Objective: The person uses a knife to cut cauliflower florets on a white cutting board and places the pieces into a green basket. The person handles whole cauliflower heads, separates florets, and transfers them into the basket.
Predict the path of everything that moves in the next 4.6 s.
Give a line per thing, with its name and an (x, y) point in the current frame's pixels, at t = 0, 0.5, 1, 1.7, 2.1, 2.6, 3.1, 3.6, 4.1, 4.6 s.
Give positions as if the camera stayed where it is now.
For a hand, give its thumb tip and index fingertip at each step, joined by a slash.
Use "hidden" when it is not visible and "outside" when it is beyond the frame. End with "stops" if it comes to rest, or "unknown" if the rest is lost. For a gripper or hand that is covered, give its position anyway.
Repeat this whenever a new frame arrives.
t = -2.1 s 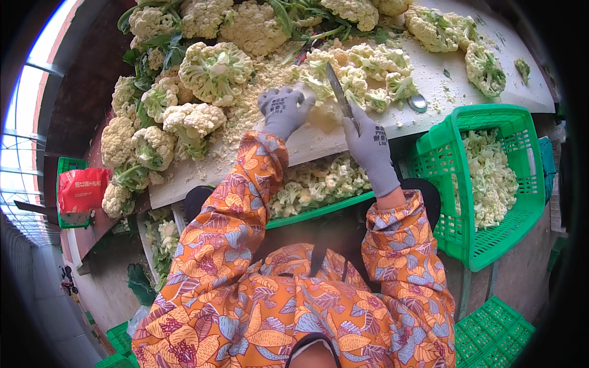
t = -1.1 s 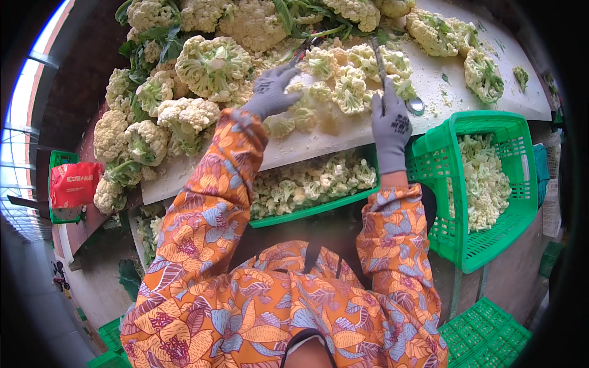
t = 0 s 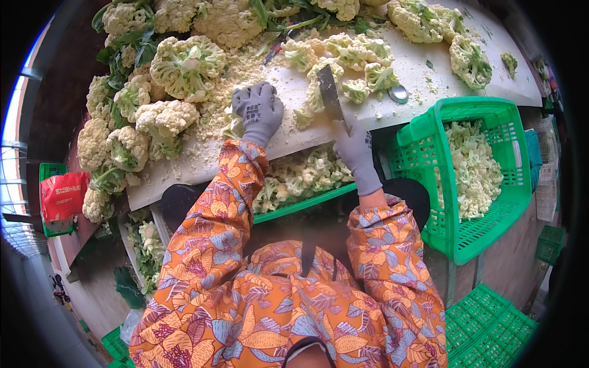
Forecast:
cleaver with wooden handle: (331, 99) (317, 97) (356, 73) (354, 87) (321, 92) (299, 95) (350, 82) (352, 76) (360, 80) (338, 90)
left hand: (278, 96)/(274, 92) (309, 111)/(300, 104) (319, 103)/(317, 89) (331, 98)/(327, 91) (296, 98)/(291, 94) (281, 97)/(278, 95) (301, 99)/(301, 84) (281, 92)/(283, 82) (316, 77)/(317, 72) (320, 75)/(313, 73)
right hand: (333, 123)/(330, 119) (334, 122)/(332, 114) (364, 99)/(362, 100) (361, 106)/(360, 110) (331, 116)/(333, 113) (303, 113)/(303, 112) (356, 106)/(357, 109) (356, 101)/(357, 101) (362, 106)/(366, 103) (342, 108)/(343, 108)

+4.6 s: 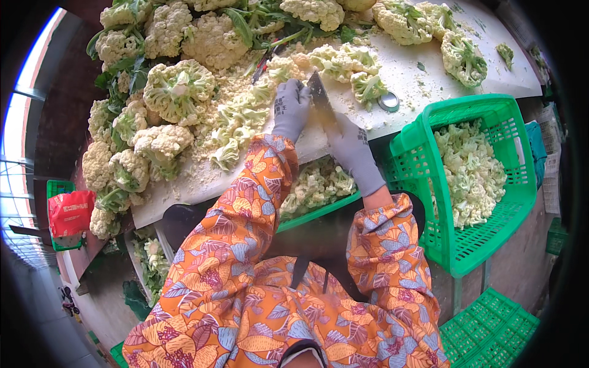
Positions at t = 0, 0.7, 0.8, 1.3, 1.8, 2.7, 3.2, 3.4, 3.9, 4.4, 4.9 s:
cleaver with wooden handle: (323, 105) (328, 97) (323, 102) (320, 101) (308, 112) (319, 107) (314, 110) (319, 103) (314, 100) (305, 113) (296, 109)
left hand: (306, 90)/(299, 89) (308, 95)/(301, 91) (307, 96)/(302, 92) (295, 108)/(293, 103) (292, 107)/(286, 104) (276, 76)/(272, 61) (267, 70)/(265, 64) (285, 104)/(277, 106) (287, 111)/(283, 108) (289, 107)/(280, 105) (284, 118)/(280, 112)
right hand: (328, 123)/(330, 123) (335, 123)/(335, 120) (334, 126)/(333, 123) (322, 118)/(320, 121) (314, 130)/(318, 130) (329, 131)/(327, 127) (324, 128)/(325, 128) (325, 125)/(324, 125) (322, 132)/(320, 116) (314, 133)/(314, 130) (310, 132)/(311, 131)

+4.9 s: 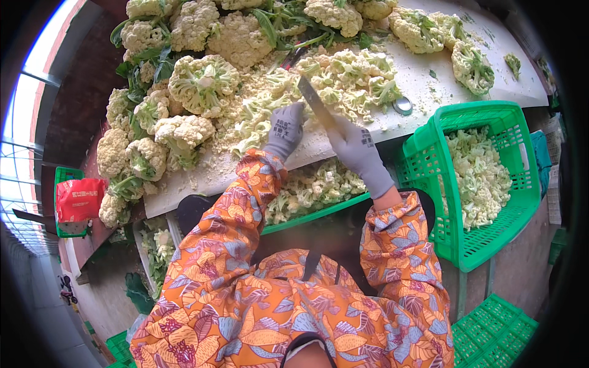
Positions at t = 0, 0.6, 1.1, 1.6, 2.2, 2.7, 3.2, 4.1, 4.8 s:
cleaver with wooden handle: (318, 108) (350, 112) (350, 95) (324, 115) (332, 102) (363, 102) (354, 97) (364, 107) (356, 106)
heap of cut cauliflower florets: (262, 103) (262, 103) (262, 103) (262, 103) (262, 103) (262, 103) (262, 103) (262, 103) (279, 99)
small cauliflower floret: hidden hidden (294, 53) (303, 119) hidden hidden hidden hidden hidden
left hand: (305, 117)/(301, 110) (310, 94)/(315, 86) (296, 60)/(285, 45) (305, 128)/(295, 112) (288, 124)/(283, 108) (308, 62)/(308, 49) (312, 92)/(298, 77) (254, 153)/(237, 144) (269, 128)/(265, 87)
right hand: (331, 130)/(331, 130) (352, 138)/(358, 136) (349, 123)/(352, 120) (337, 141)/(334, 140) (338, 129)/(339, 128) (358, 124)/(363, 126) (357, 122)/(360, 124) (366, 137)/(372, 119) (278, 144)/(286, 96)

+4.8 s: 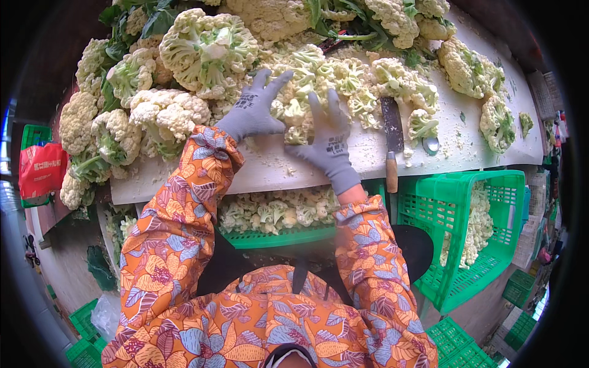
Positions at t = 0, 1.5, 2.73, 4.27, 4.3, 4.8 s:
heap of cut cauliflower florets: (306, 97) (321, 94) (500, 189) hidden hidden hidden
small handful of cauliflower pieces: hidden hidden (324, 142) (317, 123) (319, 126) (316, 117)
left hand: (279, 125)/(287, 73) (323, 133)/(303, 84) (498, 217)/(511, 186) (328, 131)/(311, 105) (326, 134)/(312, 112) (327, 125)/(310, 110)
right hand: (286, 147)/(312, 93) (329, 138)/(342, 90) (479, 215)/(519, 205) (506, 204)/(512, 200) (514, 200)/(520, 197) (346, 72)/(341, 58)

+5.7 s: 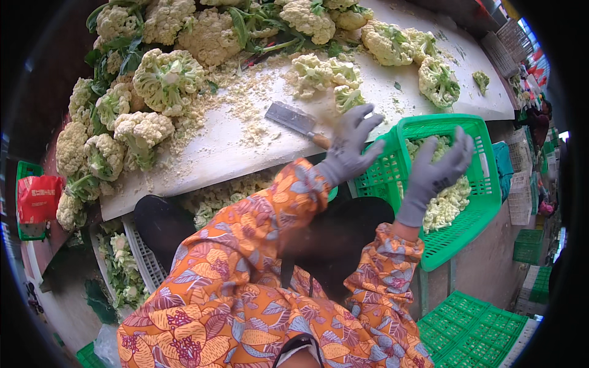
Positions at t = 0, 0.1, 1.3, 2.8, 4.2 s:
cleaver with wooden handle: (297, 122) (302, 122) (412, 76) (391, 79) (300, 117)
green-stemmed cauliflower chunk: (349, 98) (349, 98) (349, 98) (299, 104) (263, 118)
left hand: (380, 145)/(381, 117) (323, 164)/(327, 148) (303, 93)/(289, 83) (298, 113)/(281, 96) (258, 128)/(255, 118)
right hand: (435, 137)/(460, 128) (332, 131)/(336, 110) (393, 105)/(398, 94) (378, 100)/(377, 96) (307, 133)/(309, 132)

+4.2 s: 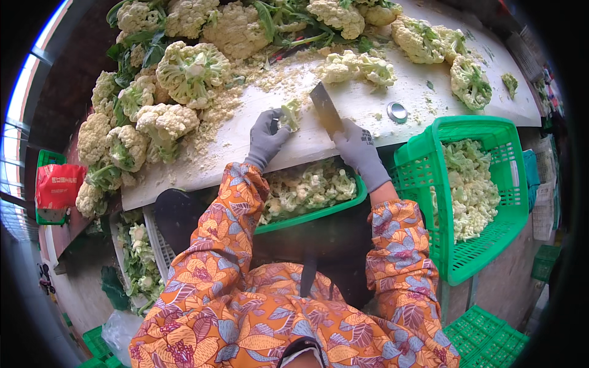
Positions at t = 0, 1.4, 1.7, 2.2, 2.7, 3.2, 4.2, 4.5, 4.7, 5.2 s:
cleaver with wooden handle: (329, 114) (343, 105) (338, 103) (338, 109) (335, 115) (466, 106) (327, 94) (359, 78) (327, 104) (337, 97)
green-stemmed cauliflower chunk: (290, 115) (321, 100) (322, 102) (320, 105) (314, 102) (462, 78) hidden hidden hidden hidden
pale cauliflower chunk: (339, 67) (339, 67) (339, 67) (339, 67) (339, 67) (339, 67) (308, 110) (317, 103) (313, 100) (309, 98)
left hand: (285, 124)/(281, 114) (319, 109)/(309, 99) (320, 116)/(313, 108) (318, 114)/(312, 93) (315, 114)/(302, 90) (449, 102)/(441, 58) (296, 116)/(285, 93) (301, 111)/(293, 100) (296, 111)/(290, 100) (303, 110)/(294, 108)
right hand: (336, 131)/(338, 130) (347, 128)/(352, 128) (341, 120)/(342, 120) (341, 124)/(338, 126) (328, 129)/(333, 124) (457, 130)/(454, 131) (332, 117)/(336, 116) (352, 111)/(353, 100) (331, 127)/(337, 125) (339, 115)/(337, 116)

